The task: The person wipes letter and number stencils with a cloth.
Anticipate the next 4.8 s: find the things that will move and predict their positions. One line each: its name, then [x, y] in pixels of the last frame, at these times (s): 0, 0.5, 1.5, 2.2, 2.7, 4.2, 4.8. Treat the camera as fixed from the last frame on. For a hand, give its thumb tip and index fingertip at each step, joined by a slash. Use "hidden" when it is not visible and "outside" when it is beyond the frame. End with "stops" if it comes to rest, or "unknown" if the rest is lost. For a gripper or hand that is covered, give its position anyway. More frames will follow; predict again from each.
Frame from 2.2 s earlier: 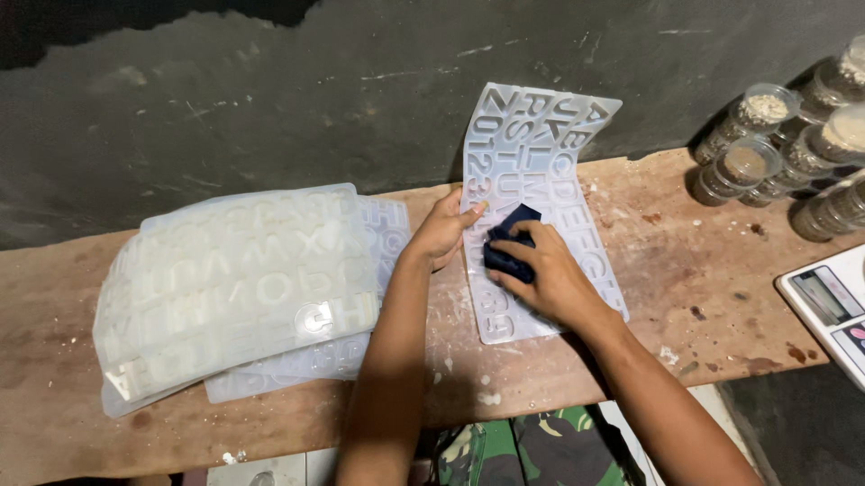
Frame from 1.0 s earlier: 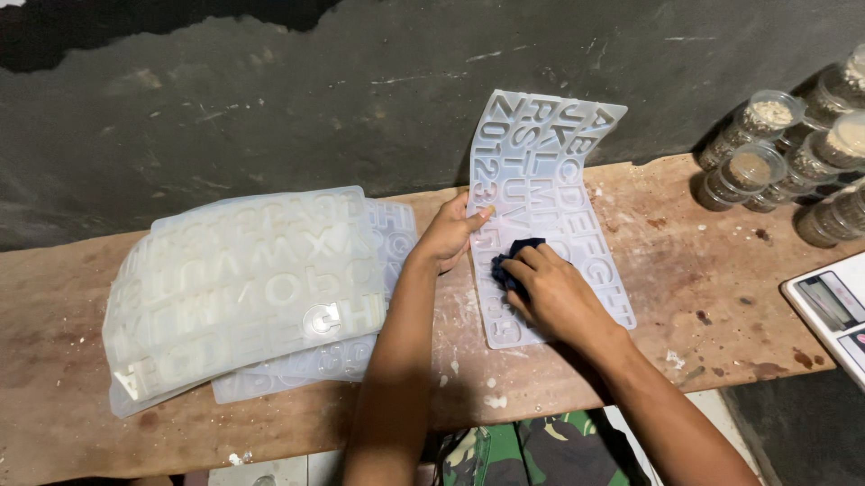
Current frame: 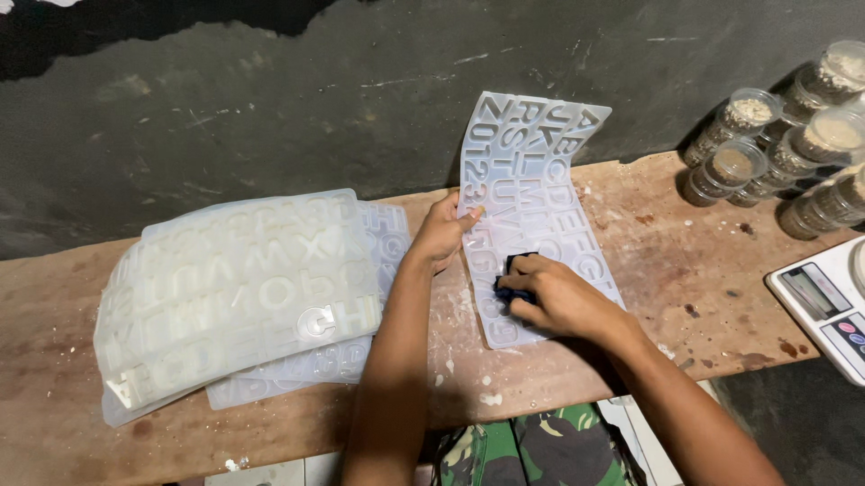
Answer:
dark navy cloth: [520, 279] [525, 267] [508, 268] [497, 274] [516, 278] [496, 297] [492, 296]
right hand: [512, 304]/[508, 296] [525, 264]/[516, 241] [498, 288]/[496, 287] [489, 297]/[481, 286] [527, 279]/[512, 280] [506, 313]/[493, 297] [477, 315]/[485, 301]

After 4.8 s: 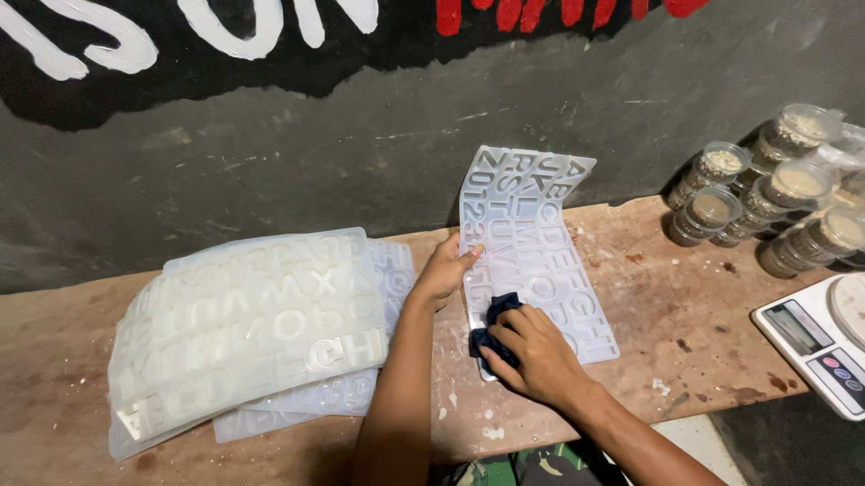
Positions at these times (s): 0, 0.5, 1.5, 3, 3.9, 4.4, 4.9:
dark navy cloth: [496, 329] [499, 330] [505, 324] [518, 320] [503, 322] [544, 312] [507, 326]
right hand: [482, 347]/[489, 334] [488, 357]/[483, 347] [488, 357]/[486, 347] [496, 345]/[501, 340] [483, 356]/[483, 341] [534, 315]/[536, 307] [486, 362]/[485, 349]

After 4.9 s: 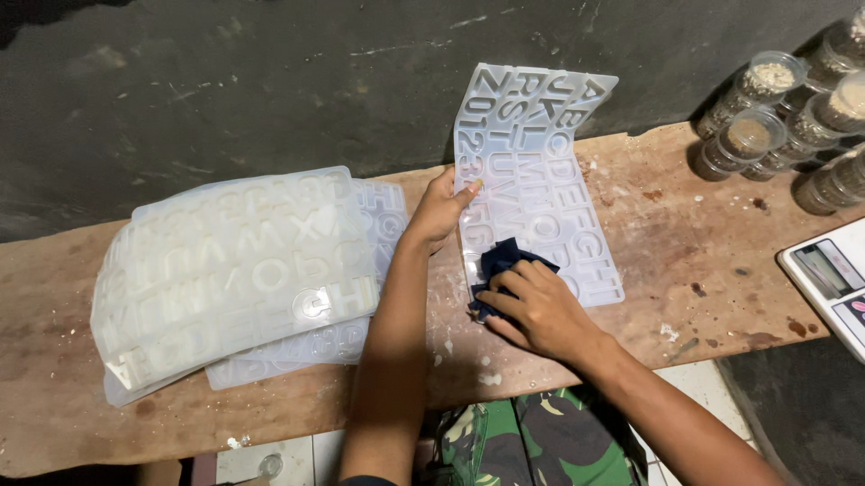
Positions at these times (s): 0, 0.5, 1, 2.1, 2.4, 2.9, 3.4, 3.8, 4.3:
dark navy cloth: [504, 274] [500, 283] [509, 281] [504, 293] [516, 294] [527, 268] [516, 279] [523, 283] [526, 267]
right hand: [481, 312]/[480, 298] [475, 327]/[483, 313] [505, 291]/[498, 273] [495, 336]/[488, 316] [498, 336]/[500, 316] [519, 283]/[520, 272] [505, 324]/[497, 302] [502, 325]/[503, 307] [526, 261]/[532, 278]

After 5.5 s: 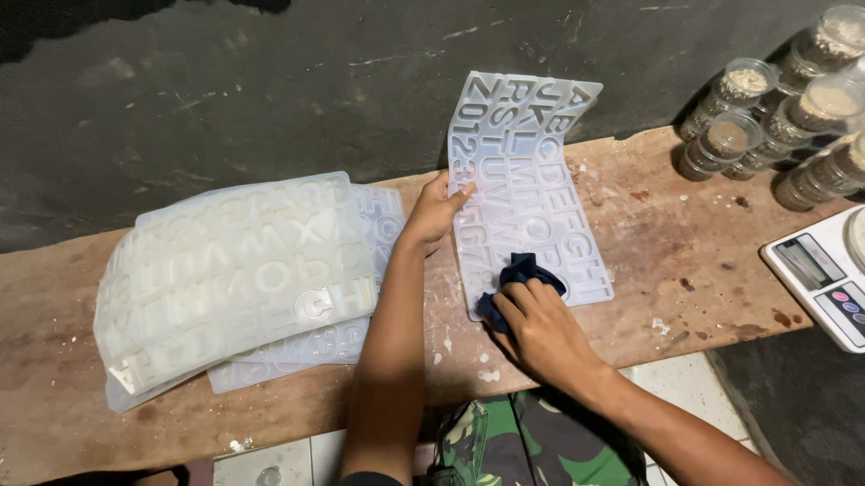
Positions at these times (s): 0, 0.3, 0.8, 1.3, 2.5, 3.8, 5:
translucent bluish alphabet and number stencil: [519, 193] [521, 193] [519, 192] [520, 192] [528, 199] [528, 228] [523, 265]
dark navy cloth: [515, 286] [517, 287] [507, 290] [511, 287] [517, 185] [588, 195] [490, 142]
left hand: [471, 185]/[472, 172] [472, 186]/[473, 175] [472, 185]/[473, 172] [473, 185]/[474, 172] [508, 221]/[505, 193] [458, 170]/[451, 136] [474, 188]/[467, 153]
right hand: [495, 324]/[495, 302] [488, 322]/[500, 303] [481, 334]/[479, 317] [492, 331]/[496, 312] [464, 158]/[517, 128] [569, 165]/[563, 137] [488, 123]/[497, 118]

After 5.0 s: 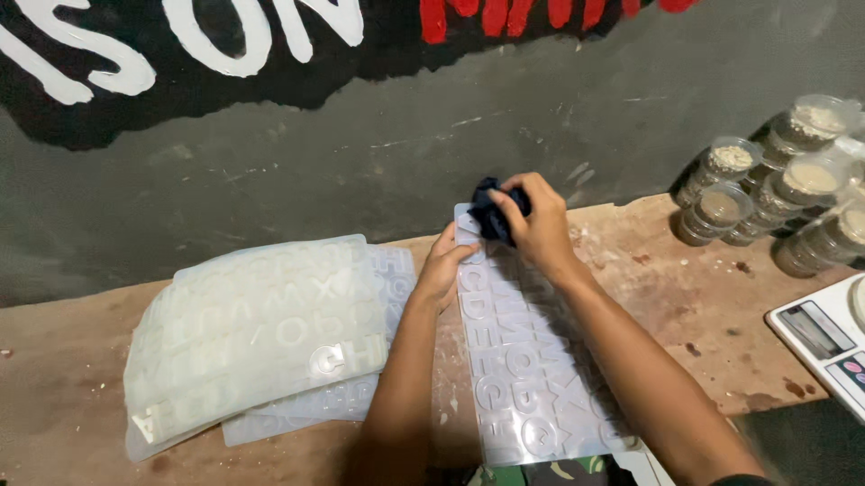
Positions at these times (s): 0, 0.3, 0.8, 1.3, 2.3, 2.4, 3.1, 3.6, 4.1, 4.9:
dark navy cloth: [496, 211] [489, 222] [494, 222] [514, 219] [479, 230] [480, 230] [513, 228] [506, 221] [508, 227] [497, 242]
right hand: [493, 195]/[502, 190] [487, 243]/[492, 191] [478, 257]/[480, 205] [514, 234]/[521, 190] [487, 242]/[469, 220] [490, 242]/[475, 220] [514, 232]/[507, 208] [507, 230]/[486, 214] [514, 231]/[499, 202] [497, 248]/[485, 235]

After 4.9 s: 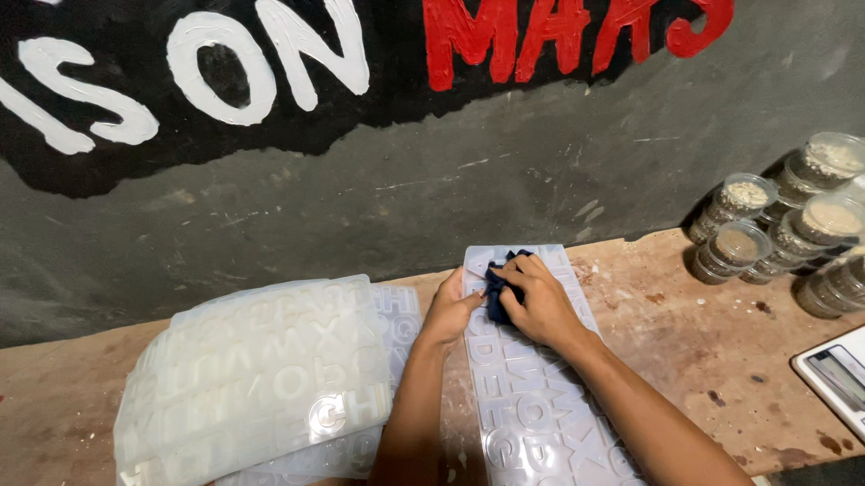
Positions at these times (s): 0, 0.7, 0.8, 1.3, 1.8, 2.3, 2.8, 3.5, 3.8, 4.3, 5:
right hand: [504, 289]/[491, 275] [501, 288]/[489, 271] [500, 290]/[489, 273] [497, 294]/[483, 264] [498, 295]/[485, 282] [513, 285]/[504, 276] [499, 298]/[480, 267] [498, 296]/[476, 262] [502, 300]/[478, 275] [515, 285]/[509, 275] [505, 289]/[497, 284]

